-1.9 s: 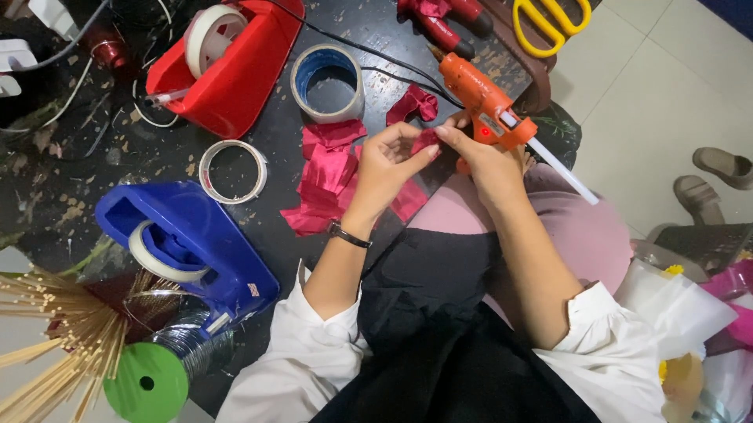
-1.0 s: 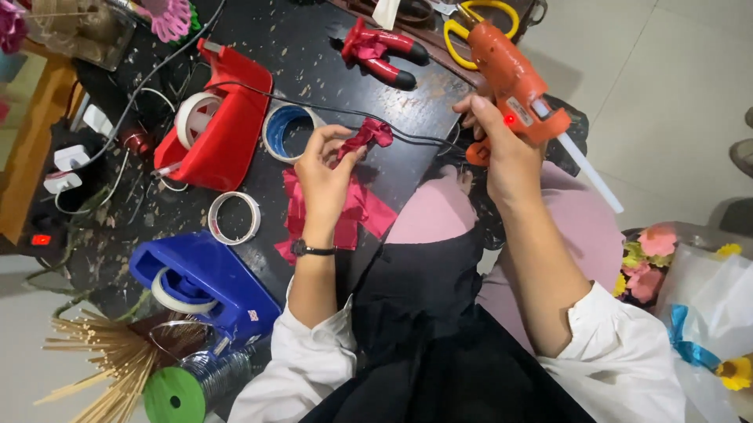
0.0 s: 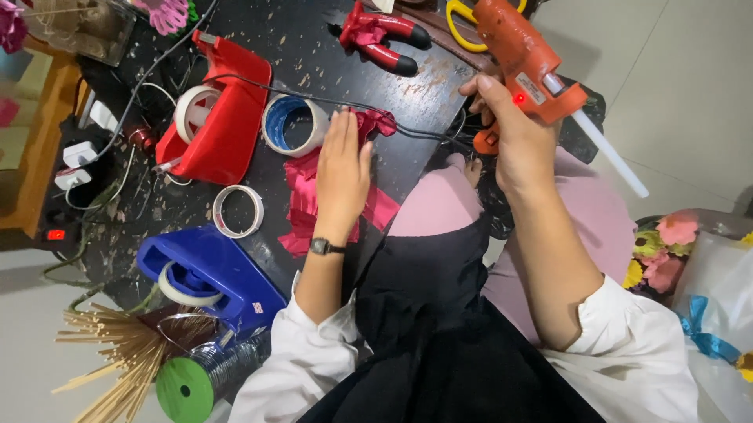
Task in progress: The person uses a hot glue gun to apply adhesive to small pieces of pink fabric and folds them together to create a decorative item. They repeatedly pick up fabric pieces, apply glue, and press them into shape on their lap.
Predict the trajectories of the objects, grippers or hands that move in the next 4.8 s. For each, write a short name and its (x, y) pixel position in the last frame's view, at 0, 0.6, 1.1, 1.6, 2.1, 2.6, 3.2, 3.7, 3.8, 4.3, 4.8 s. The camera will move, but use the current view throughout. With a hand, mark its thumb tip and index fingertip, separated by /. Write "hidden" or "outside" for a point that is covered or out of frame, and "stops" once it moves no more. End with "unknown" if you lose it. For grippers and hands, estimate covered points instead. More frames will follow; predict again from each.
orange hot glue gun: (522, 59) (511, 63) (533, 65) (501, 78) (411, 105) (388, 122) (375, 160) (370, 159) (369, 160) (384, 152) (412, 117)
folded pink fabric petal: (364, 122) (375, 119) (360, 107) stops
pink satin fabric strip: hidden hidden hidden (343, 186) (365, 137) (344, 144) (309, 148) (311, 149) (310, 148) (308, 144) (363, 155)
left hand: (368, 143)/(351, 113) (387, 146)/(364, 113) (351, 155)/(349, 133) (357, 201)/(350, 188) (349, 144)/(341, 123) (331, 139)/(328, 129) (300, 147)/(300, 138) (309, 147)/(305, 138) (308, 146)/(307, 137) (302, 146)/(301, 138) (359, 149)/(359, 139)
right hand: (484, 78)/(479, 84) (474, 80)/(475, 77) (490, 80)/(484, 85) (462, 90)/(453, 99) (368, 141)/(393, 120) (366, 140)/(374, 135) (357, 171)/(375, 164) (355, 169)/(378, 167) (353, 167)/(377, 168) (368, 163)/(386, 162) (371, 138)/(392, 136)

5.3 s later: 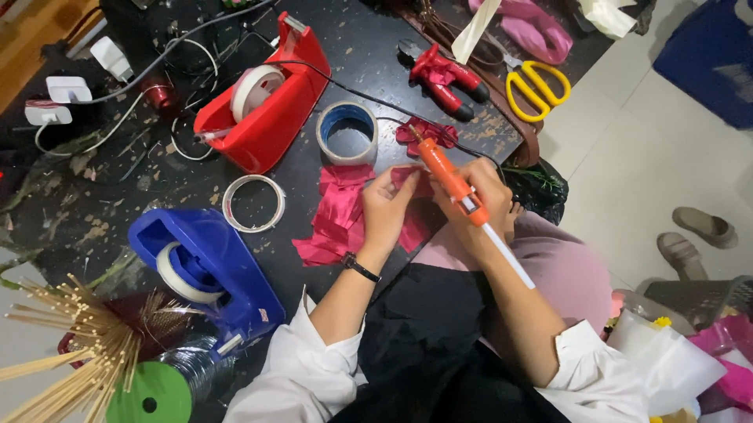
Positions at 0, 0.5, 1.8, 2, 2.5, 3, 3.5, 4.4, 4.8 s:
orange hot glue gun: (453, 183) (460, 175) (476, 176) (480, 173) (483, 162) (477, 166) (473, 177) (453, 189) (451, 186)
pink satin fabric strip: (411, 181) (410, 177) (431, 200) (434, 200) (432, 197) (434, 185) (394, 157) (378, 153) (377, 151)
left hand: (419, 173)/(419, 163) (429, 178)/(419, 167) (445, 196)/(442, 187) (440, 191)/(439, 184) (433, 185)/(431, 184) (427, 180)/(426, 185) (383, 161)/(377, 154) (371, 160)/(361, 156) (372, 160)/(362, 156)
right hand: (435, 181)/(449, 183) (433, 185)/(443, 181) (447, 197)/(459, 187) (443, 191)/(456, 182) (440, 181)/(457, 178) (437, 185)/(452, 180) (456, 188)/(452, 191) (440, 195)/(449, 198) (439, 192)/(452, 195)

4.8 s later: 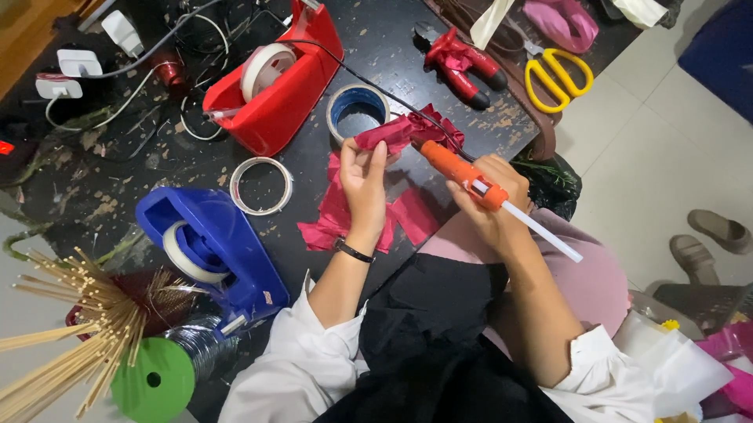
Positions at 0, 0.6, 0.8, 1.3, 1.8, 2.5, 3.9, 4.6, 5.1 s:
orange hot glue gun: (462, 175) (494, 151) (504, 152) (500, 163) (496, 167) (488, 166) (493, 147) stops
pink satin fabric strip: (387, 136) (423, 157) (427, 160) (429, 161) (434, 164) (436, 161) (413, 151) (432, 163) (423, 152)
left hand: (382, 145)/(371, 141) (415, 157)/(404, 147) (418, 159)/(408, 150) (423, 160)/(413, 148) (428, 160)/(420, 151) (428, 164)/(422, 155) (427, 164)/(397, 146) (444, 171)/(421, 149) (426, 161)/(405, 141)
right hand: (449, 180)/(462, 184) (459, 155)/(474, 145) (456, 166)/(464, 154) (461, 174)/(480, 169) (456, 178)/(480, 172) (455, 178)/(475, 169) (438, 159)/(460, 148) (441, 152)/(461, 148) (448, 162)/(468, 155)

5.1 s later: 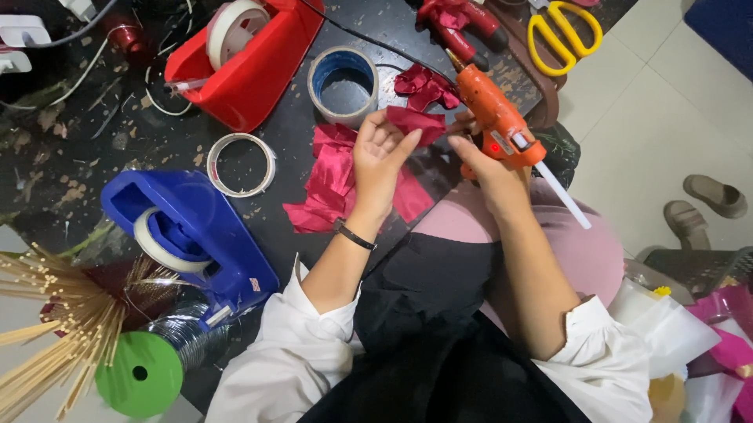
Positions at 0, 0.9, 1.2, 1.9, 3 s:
orange hot glue gun: (499, 115) (508, 139) (488, 150) (482, 149) (512, 131)
pink satin fabric strip: (416, 123) (406, 121) (412, 121) (416, 122) (446, 155)
left hand: (419, 133)/(396, 110) (393, 122)/(384, 113) (399, 125)/(394, 113) (407, 129)/(400, 113) (440, 142)/(432, 117)
right hand: (444, 134)/(465, 125) (483, 149)/(495, 146) (466, 161)/(480, 164) (460, 157)/(475, 164) (452, 141)/(479, 130)

